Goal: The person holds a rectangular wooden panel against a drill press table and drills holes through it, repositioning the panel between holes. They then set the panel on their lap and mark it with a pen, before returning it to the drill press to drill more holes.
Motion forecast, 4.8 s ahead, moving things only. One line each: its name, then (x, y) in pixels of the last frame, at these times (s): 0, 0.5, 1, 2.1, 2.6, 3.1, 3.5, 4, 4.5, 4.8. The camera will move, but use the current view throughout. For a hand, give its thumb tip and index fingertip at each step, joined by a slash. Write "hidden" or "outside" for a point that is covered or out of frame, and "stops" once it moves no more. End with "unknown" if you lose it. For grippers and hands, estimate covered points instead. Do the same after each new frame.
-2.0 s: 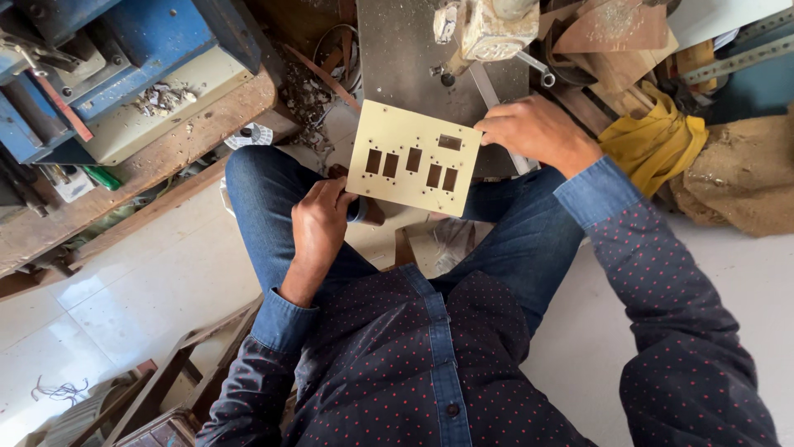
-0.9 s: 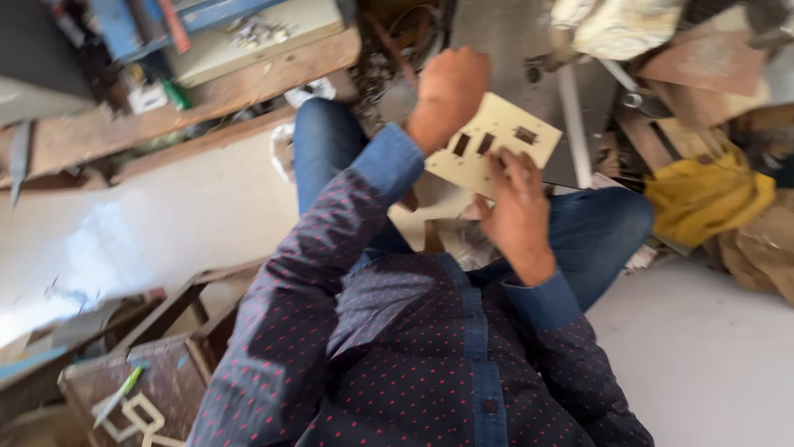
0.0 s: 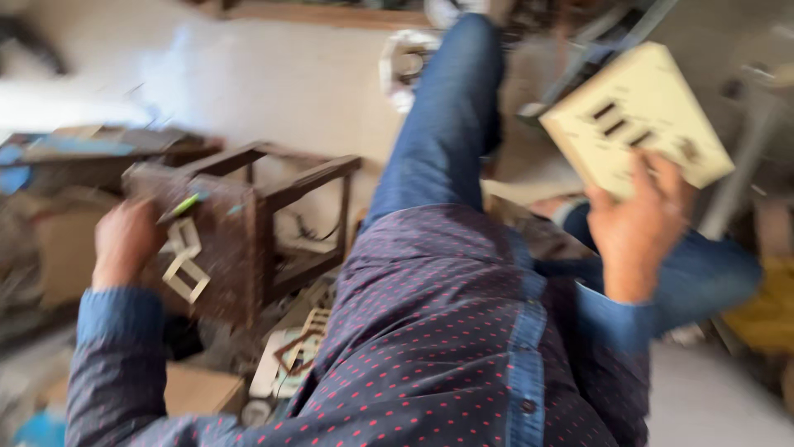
cream switchboard panel with cutouts: (636, 122) (644, 137) (642, 146) (644, 156) (633, 151) (635, 152) (653, 155) stops
green and white pen: (177, 210) (281, 95) (776, 23) outside outside outside (693, 137) (648, 140) (664, 148) (688, 227)
left hand: (161, 222)/(154, 220) (287, 119)/(281, 111) (687, 58)/(687, 50) (716, 122)/(714, 114) (731, 161)/(726, 150) (735, 161)/(732, 147) (602, 140)/(604, 132) (579, 144)/(583, 137) (589, 153)/(588, 150) (623, 223)/(632, 213)
right hand: (594, 194)/(631, 161) (588, 202)/(636, 159) (594, 202)/(637, 162) (589, 205)/(635, 166) (586, 206)/(634, 169) (585, 206)/(634, 172) (655, 220)/(666, 165) (663, 217)/(663, 165) (660, 216)/(663, 166) (648, 216)/(664, 166)

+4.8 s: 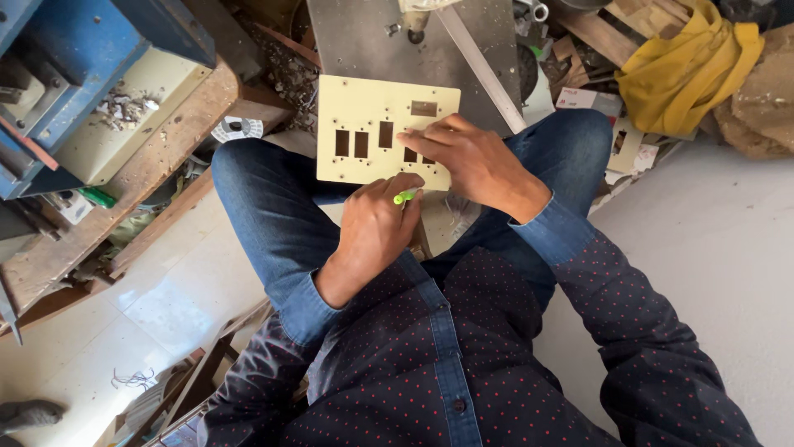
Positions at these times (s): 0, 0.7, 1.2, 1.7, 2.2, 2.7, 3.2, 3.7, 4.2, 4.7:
cream switchboard panel with cutouts: (387, 133) (388, 133) (390, 132) (390, 131) (389, 130) (386, 155) (391, 156) stops
green and white pen: (406, 196) (428, 195) (430, 74) (440, 76) (320, 157) (326, 200) (361, 122) (363, 127) (366, 118) (365, 150)
left hand: (417, 195)/(415, 183) (422, 196)/(426, 182) (436, 88)/(433, 77) (440, 82)/(437, 77) (334, 156)/(312, 121) (341, 161)/(335, 144) (388, 96)/(379, 97) (390, 99)/(382, 101) (389, 96)/(382, 95) (386, 124)/(380, 122)
right hand: (441, 164)/(401, 134) (438, 170)/(403, 134) (435, 170)/(420, 150) (441, 168)/(422, 149) (412, 200)/(414, 113) (418, 215)/(414, 150) stops

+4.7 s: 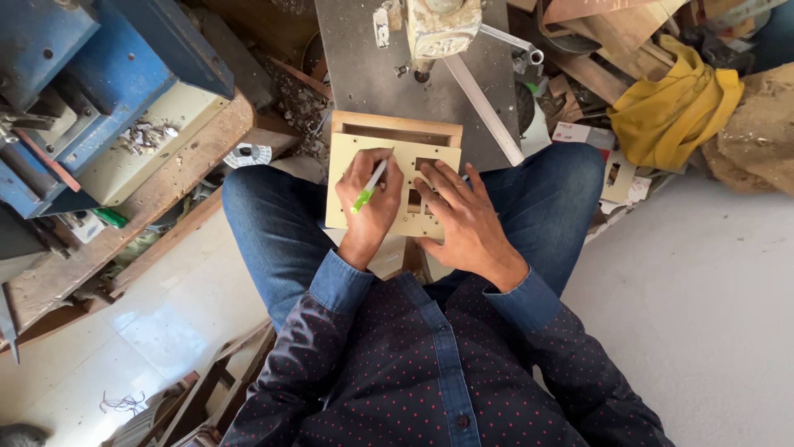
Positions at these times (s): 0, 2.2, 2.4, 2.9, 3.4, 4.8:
cream switchboard panel with cutouts: (397, 186) (253, 328) outside (175, 443) (455, 169) (402, 144)
shallow wooden box: (397, 128) (397, 128) (397, 128) (400, 154) (376, 150) (267, 278)
green and white pen: (372, 183) hidden hidden (132, 95) stops
steel ruler: (483, 108) (483, 108) (483, 108) (483, 108) (483, 108) (473, 67)
left hand: (391, 158)/(386, 156) (183, 387)/(178, 373) (151, 445)/(148, 439) (153, 417)/(143, 410) (340, 183)/(309, 172) (282, 273)/(245, 296)
right hand: (420, 240)/(417, 183) (324, 350)/(273, 314) (344, 308)/(327, 286) (423, 208)/(428, 190) (513, 168)/(510, 145) (522, 143)/(533, 135)

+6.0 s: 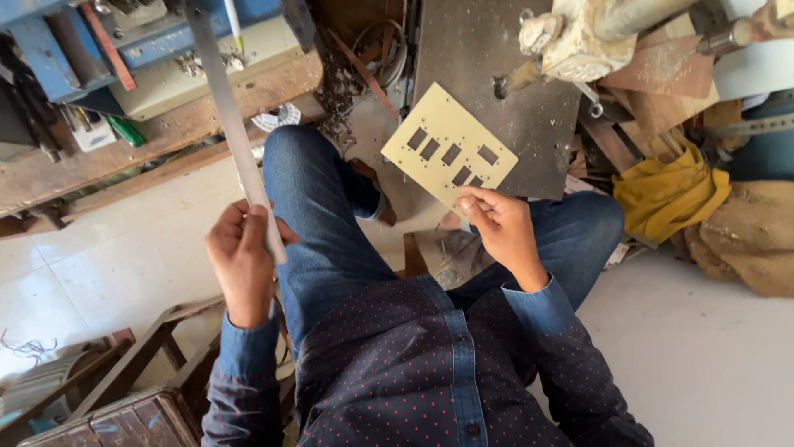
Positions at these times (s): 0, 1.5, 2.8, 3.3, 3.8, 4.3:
steel ruler: (233, 130) (231, 69) stops
offset ring wrench: (586, 92) (598, 141) (472, 177) (481, 163) (488, 158) (523, 190)
left hand: (259, 206)/(274, 207) (384, 154)/(379, 142) (478, 106)/(472, 102) (498, 84)/(491, 85) (502, 80)/(490, 83) (388, 73)/(387, 87)
right hand: (463, 200)/(459, 189) (630, 164)/(619, 175) (483, 194)/(469, 209) (491, 179)/(465, 180) (502, 175)/(483, 176) (543, 219)/(529, 202)

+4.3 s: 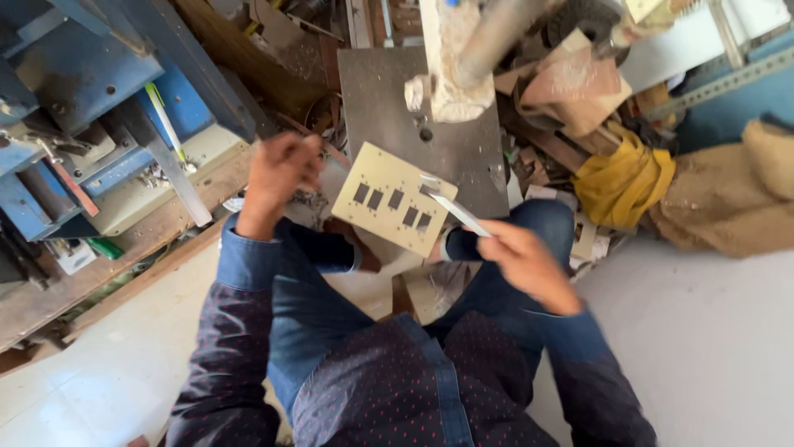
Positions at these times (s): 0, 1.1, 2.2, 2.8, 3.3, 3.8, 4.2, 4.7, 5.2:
cream switchboard panel with cutouts: (395, 199) (395, 199) (448, 127) (471, 123) (451, 133) stops
offset ring wrench: (462, 216) hidden (579, 194) (562, 192) (436, 205) (425, 203) stops
left hand: (315, 145)/(319, 156) (362, 144)/(363, 156) (394, 152)/(400, 154) (423, 141)/(426, 144) (338, 130)/(333, 134) (366, 136)/(379, 133) (367, 133)/(380, 141) (371, 134)/(385, 140) (369, 138)/(376, 153)
right hand: (486, 237)/(471, 225) (479, 116)/(497, 94) (589, 208)/(579, 202) (570, 210)/(564, 202) (448, 209)/(451, 204) (437, 143)/(440, 133) (434, 138)/(439, 126) (438, 136)/(443, 123) (444, 137)/(447, 120)

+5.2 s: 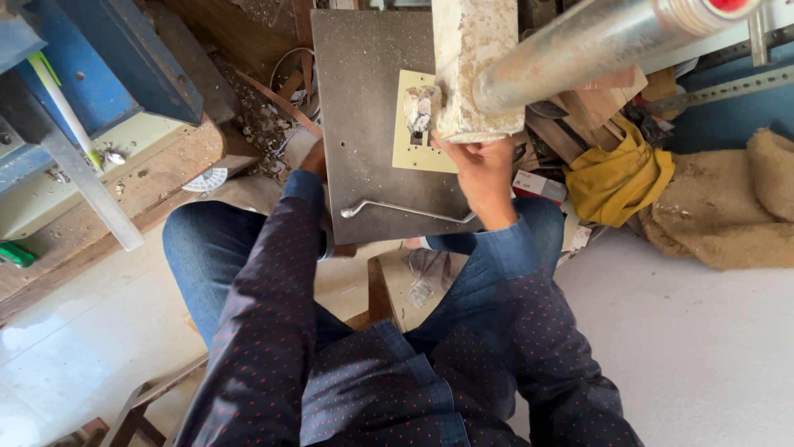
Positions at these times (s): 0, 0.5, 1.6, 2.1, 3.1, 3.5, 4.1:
offset ring wrench: (409, 211) (409, 211) (409, 211) (400, 253) (385, 179) (398, 190) (420, 193)
left hand: (347, 119)/(355, 135) (388, 131)/(379, 119) (408, 156)/(393, 140) (397, 271)/(395, 268) (395, 128)/(397, 137) (390, 129)/(385, 118) (456, 242)/(462, 235)
right hand: (441, 140)/(446, 119) (486, 107)/(459, 89) (468, 103)/(442, 91) (465, 97)/(439, 90) (459, 95)/(433, 97) (458, 96)/(432, 94) (464, 88)/(433, 88)

